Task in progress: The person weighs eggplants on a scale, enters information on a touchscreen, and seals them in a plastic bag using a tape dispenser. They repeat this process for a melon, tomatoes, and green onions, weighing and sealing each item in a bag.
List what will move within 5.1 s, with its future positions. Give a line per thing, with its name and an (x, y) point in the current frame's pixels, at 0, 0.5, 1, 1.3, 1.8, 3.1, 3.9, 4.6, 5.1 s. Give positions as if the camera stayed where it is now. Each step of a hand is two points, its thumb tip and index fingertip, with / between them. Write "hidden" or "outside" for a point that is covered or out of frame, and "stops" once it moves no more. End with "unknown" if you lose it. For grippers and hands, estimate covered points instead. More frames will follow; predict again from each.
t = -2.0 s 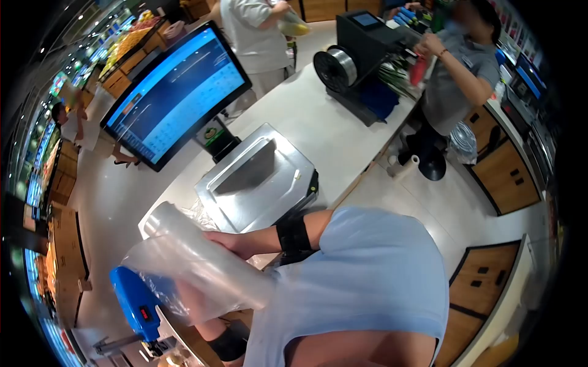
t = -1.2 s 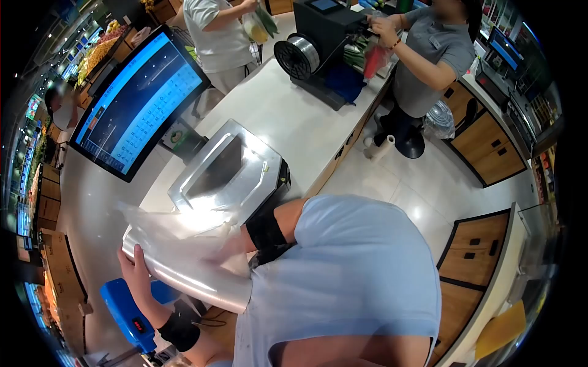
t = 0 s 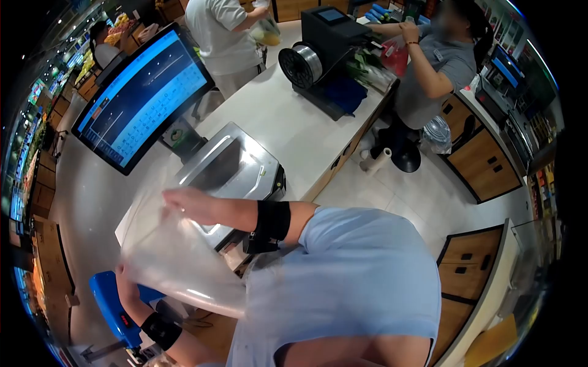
roll of clear plastic bags: (184, 287) (189, 294) (197, 290) (195, 296) (188, 325) (174, 308) (193, 295) (202, 291) (203, 286)
clear plastic bag: (175, 239) (241, 203) (287, 159) (188, 200) (158, 233) (167, 244) stops
clear plastic bag: hidden hidden hidden hidden hidden hidden (200, 283) (211, 261) (224, 251)
left hand: (133, 259)/(134, 252) (133, 286)/(141, 275) (147, 288)/(150, 280) (145, 295)/(147, 285) (153, 331)/(148, 318) (130, 317)/(124, 289) (133, 291)/(141, 275) (150, 298)/(157, 279) (159, 289)/(163, 278)
right hand: (164, 194)/(168, 207) (248, 141)/(253, 153) (259, 113)/(237, 112) (129, 202)/(115, 198) (162, 271)/(155, 274) (148, 287)/(160, 305) (165, 272)/(174, 277) (175, 233)/(182, 244) (198, 224)/(205, 235)

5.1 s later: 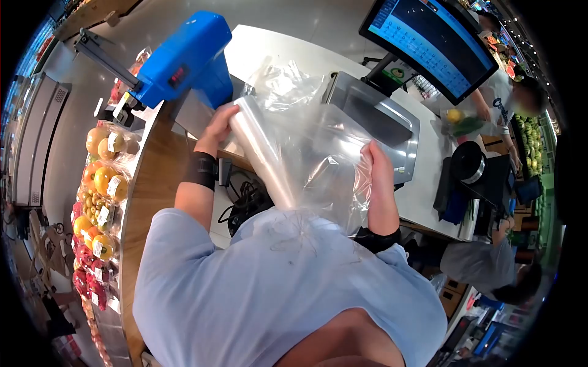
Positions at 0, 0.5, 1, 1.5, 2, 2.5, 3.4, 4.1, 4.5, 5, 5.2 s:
roll of clear plastic bags: (265, 153) (256, 153) (242, 163) (234, 163) (242, 159) (267, 131) (278, 101) (269, 101) (280, 109) (284, 106) (284, 106)
clear plastic bag: (326, 165) (352, 177) (386, 108) (262, 90) (298, 105) stops
left hand: (236, 103)/(246, 102) (220, 108)/(234, 105) (198, 121)/(214, 111) (188, 126)/(202, 118) (192, 120)/(206, 109) (233, 76)/(240, 81) (251, 110)/(254, 105) (262, 129)/(259, 122) (292, 174)/(285, 170) (321, 195)/(308, 192) (317, 186)/(308, 187)
right hand: (372, 140)/(366, 153) (412, 156)/(403, 163) (440, 40)/(432, 32) (265, 99)/(266, 97) (261, 156)/(254, 139) (272, 138)/(265, 129) (281, 88)/(290, 88) (259, 101)/(284, 99) (315, 158)/(316, 159) (366, 212)/(369, 214) (372, 211)/(377, 211)

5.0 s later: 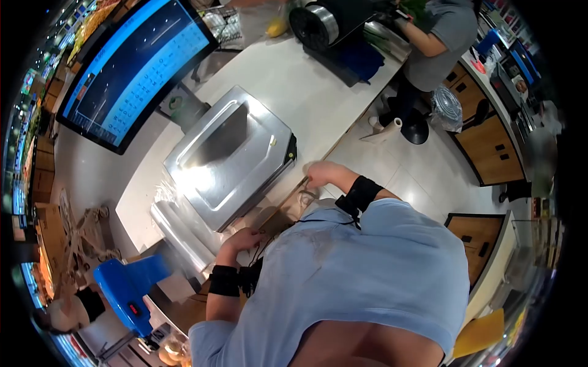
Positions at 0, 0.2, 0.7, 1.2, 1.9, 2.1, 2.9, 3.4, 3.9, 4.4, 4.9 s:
left hand: (265, 234)/(258, 241) (258, 229)/(258, 234) (251, 222)/(252, 234) (258, 220)/(255, 234) (256, 231)/(252, 235) (256, 225)/(253, 232) (200, 259)/(211, 262) (67, 302)/(73, 285) (51, 310)/(56, 298) (52, 317)/(63, 330) (91, 231)/(100, 192)
right hand: (308, 186)/(314, 180) (314, 173)/(318, 166) (310, 170)/(320, 162) (312, 169)/(320, 161) (310, 169)/(318, 162) (308, 170)/(317, 162) (308, 139)/(318, 139) (211, 279)/(177, 260) (216, 299)/(207, 277) (172, 267)/(173, 291) (191, 16)/(137, 48)

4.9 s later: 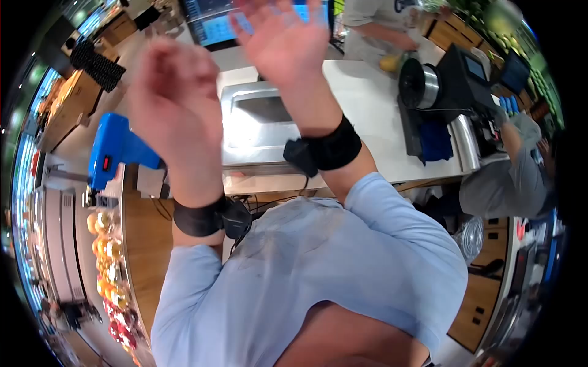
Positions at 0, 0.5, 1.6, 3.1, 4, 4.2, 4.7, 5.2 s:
left hand: (146, 54)/(173, 39) (328, 137)/(317, 135) (314, 119)/(338, 110) (183, 83)/(183, 94) (211, 111)/(245, 120) (197, 142)/(216, 150) (194, 159)/(194, 164) (214, 183)/(217, 189)
right hand: outside outside (432, 34)/outside (96, 66)/(106, 72) (180, 8)/(172, 29) (254, 19)/(242, 38) (374, 138)/(370, 148) (340, 164)/(339, 172)

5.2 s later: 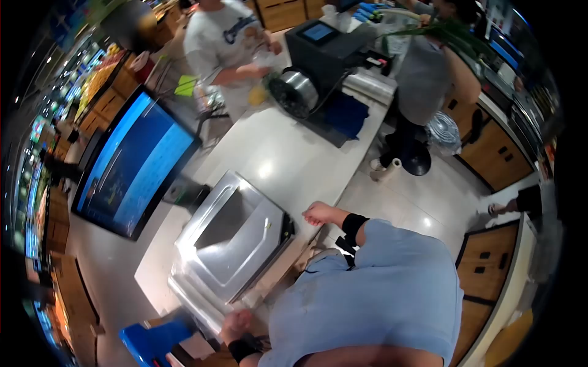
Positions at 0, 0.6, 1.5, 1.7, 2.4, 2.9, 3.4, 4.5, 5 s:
left hand: (238, 309)/(244, 311) (292, 270)/(293, 276) (299, 256)/(297, 260) (299, 256)/(296, 260) (297, 254)/(293, 255) (287, 256)/(287, 254) stops
right hand: (302, 212)/(307, 218) (306, 218)/(313, 222) (312, 222)/(316, 226) (309, 222)/(314, 225) (300, 244)/(305, 246) (284, 249)/(290, 253) (285, 255)/(289, 255) stops

